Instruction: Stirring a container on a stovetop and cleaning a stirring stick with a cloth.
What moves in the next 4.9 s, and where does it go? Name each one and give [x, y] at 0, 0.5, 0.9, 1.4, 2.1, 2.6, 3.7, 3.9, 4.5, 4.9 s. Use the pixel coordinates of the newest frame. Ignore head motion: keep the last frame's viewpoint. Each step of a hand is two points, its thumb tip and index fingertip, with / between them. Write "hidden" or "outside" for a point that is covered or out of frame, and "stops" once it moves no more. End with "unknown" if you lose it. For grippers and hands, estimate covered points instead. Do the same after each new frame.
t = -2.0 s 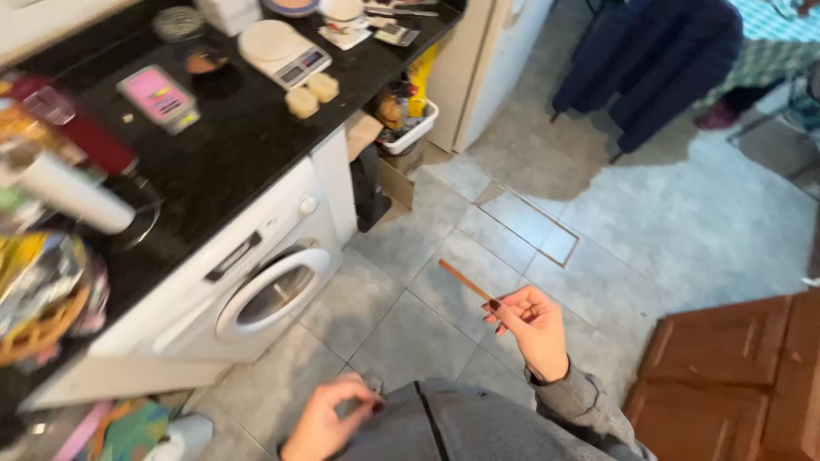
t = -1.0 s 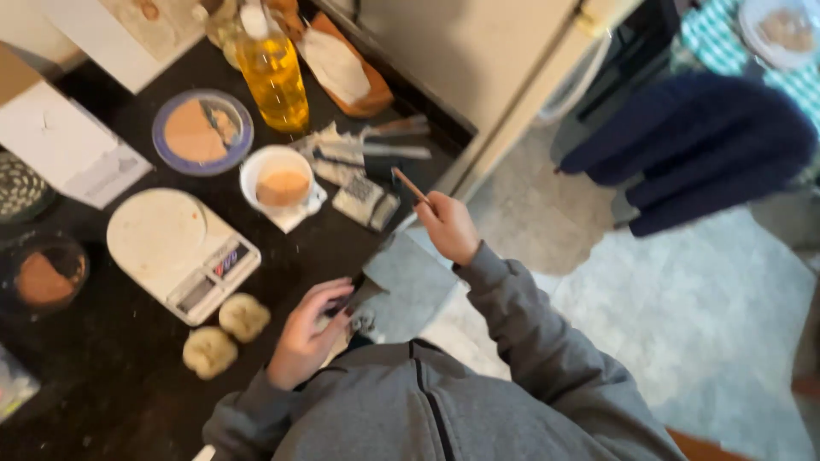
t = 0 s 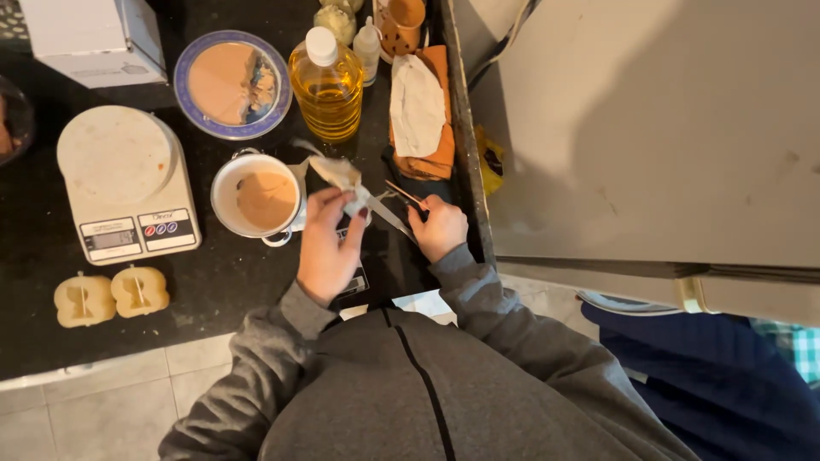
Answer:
wooden stirring stick: [405, 195] [411, 184] [379, 171] [381, 169] [364, 183] [460, 138] [349, 163] [354, 163] [387, 142] [305, 272]
off-white cloth: [341, 182] [334, 167] [329, 175] [335, 179] [324, 190] [365, 202] [312, 185] [303, 195] [319, 265] [270, 431]
left hand: [362, 213]/[352, 195] [319, 185]/[314, 174] [316, 180]/[307, 168] [320, 184]/[313, 171] [341, 197]/[324, 168] [343, 215]/[344, 205] [300, 176]/[305, 161] [296, 176]/[303, 157] [298, 257]/[311, 243] [237, 435]/[275, 417]
right hand: [410, 207]/[424, 210] [424, 212]/[418, 215] [373, 210]/[367, 210] [383, 212]/[372, 210] [350, 187]/[338, 173] [406, 151]/[437, 170] [354, 198]/[352, 205] [359, 200]/[360, 207] [363, 219]/[365, 195] [342, 324]/[336, 303]

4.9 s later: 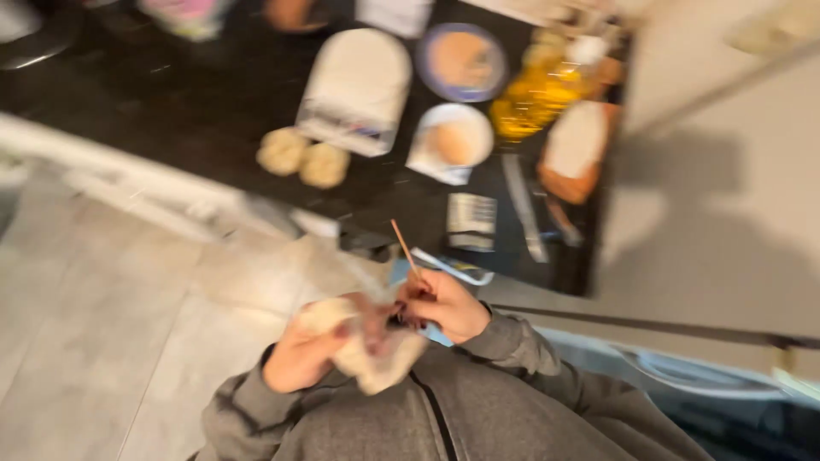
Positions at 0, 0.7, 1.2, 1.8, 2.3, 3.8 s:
wooden stirring stick: [406, 251] [45, 399] outside outside hidden hidden
off-white cloth: [369, 343] outside outside outside hidden hidden
left hand: [343, 332]/[366, 339] outside outside outside unknown
right hand: [412, 308]/[414, 290] [91, 409]/[84, 424] outside outside unknown

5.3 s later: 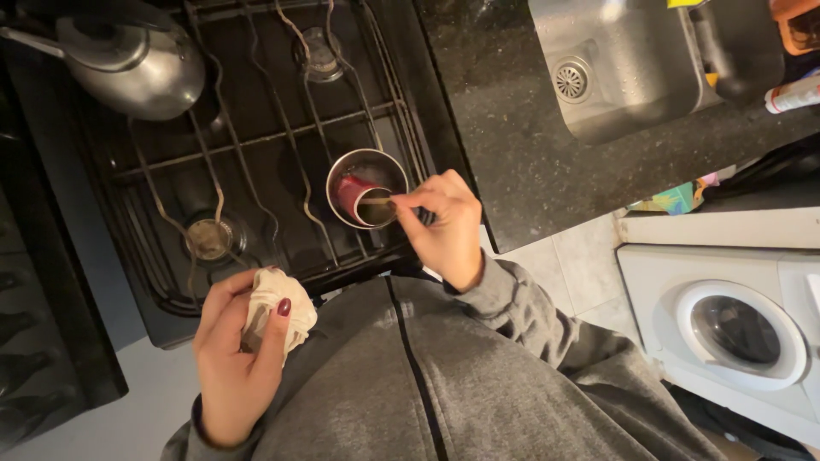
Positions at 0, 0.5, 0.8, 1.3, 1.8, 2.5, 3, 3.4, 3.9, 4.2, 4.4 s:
wooden stirring stick: [381, 201] [379, 219] [384, 209] [375, 202] [389, 200] [385, 198] [386, 195] [381, 194] [377, 210] [385, 209] [385, 206]
right hand: [399, 203]/[397, 198] [398, 225]/[400, 223] [404, 226]/[400, 220] [382, 209]/[387, 212] [396, 207]/[403, 215] [405, 208]/[413, 209] [399, 202]/[403, 205] [402, 200]/[409, 202] [402, 213]/[413, 215] [405, 225]/[413, 226] [406, 224]/[414, 228]

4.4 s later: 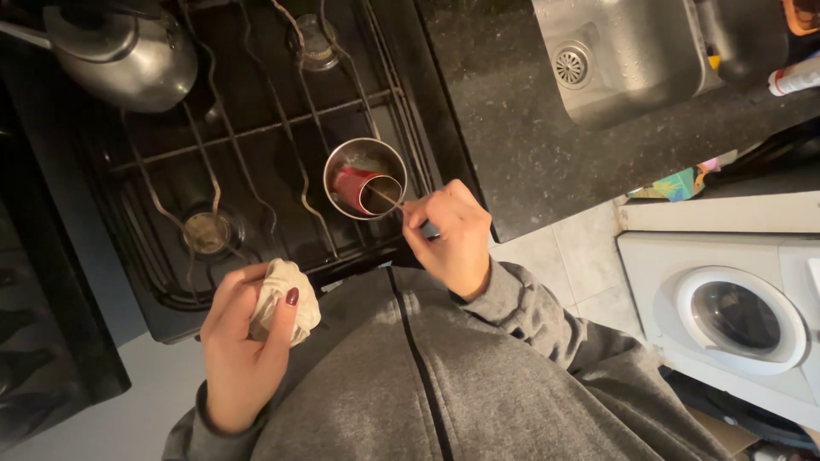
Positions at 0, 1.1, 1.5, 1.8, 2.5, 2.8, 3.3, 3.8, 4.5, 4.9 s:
wooden stirring stick: [388, 199] [385, 191] [383, 194] [387, 196] [375, 189] [385, 184] [380, 187] [379, 180] [398, 172] [389, 171]
red open-top can: [369, 191] [364, 192] [365, 190] [368, 189] [365, 181] [369, 180] [362, 181] [361, 182] [366, 173] [368, 174]
right hand: [409, 217]/[417, 221] [397, 199]/[399, 199] [397, 201]/[402, 201] [411, 209]/[414, 211] [394, 198]/[388, 194] [400, 196]/[402, 195] [394, 191]/[392, 191] [398, 183]/[385, 176] [416, 178]/[416, 173] [409, 175]/[404, 169]

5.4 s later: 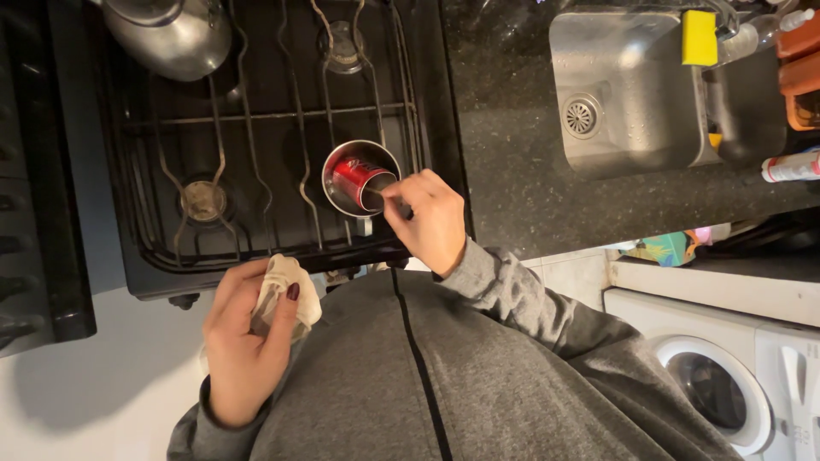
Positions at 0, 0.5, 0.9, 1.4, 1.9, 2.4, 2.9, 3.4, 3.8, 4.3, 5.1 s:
wooden stirring stick: [377, 191] [382, 200] [383, 193] [378, 203] [383, 192] [386, 198] [393, 198] [385, 197] [393, 204] stops
off-white cloth: [287, 297] hidden hidden hidden hidden [269, 391] [268, 386] [263, 388] [268, 362] [268, 346] [260, 345]
red open-top can: [366, 184] [369, 191] [374, 187] [367, 193] [371, 186] [370, 195] [378, 188] [373, 193] [372, 196] [373, 206] [372, 205]
left hand: [289, 290]/[283, 276] outside outside outside outside [264, 375]/[274, 338] [258, 370]/[270, 335] [252, 372]/[264, 335] [268, 341]/[274, 308] [263, 317]/[264, 284] [251, 310]/[254, 282]
right hand: [392, 196]/[391, 190] [392, 202]/[395, 195] [397, 201]/[394, 195] [395, 211]/[393, 206] [400, 204]/[396, 198] [402, 204]/[402, 200] [404, 205]/[401, 201] [403, 201]/[402, 192] [404, 210]/[400, 204] stops

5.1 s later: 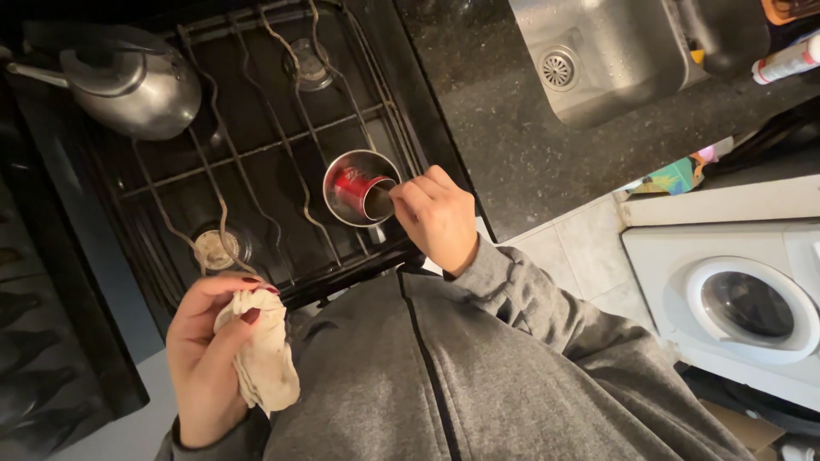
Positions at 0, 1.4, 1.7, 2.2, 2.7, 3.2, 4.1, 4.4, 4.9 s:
wooden stirring stick: [386, 193] [379, 211] [385, 207] [380, 204] [382, 202] [382, 196] [377, 208] [384, 201] [388, 205]
right hand: [399, 200]/[396, 196] [396, 210]/[394, 202] [397, 210]/[394, 207] [398, 205]/[395, 200] [396, 206]/[393, 203] [394, 207]/[392, 206] [391, 211]/[388, 205] [393, 210]/[391, 203] [414, 210]/[410, 201]

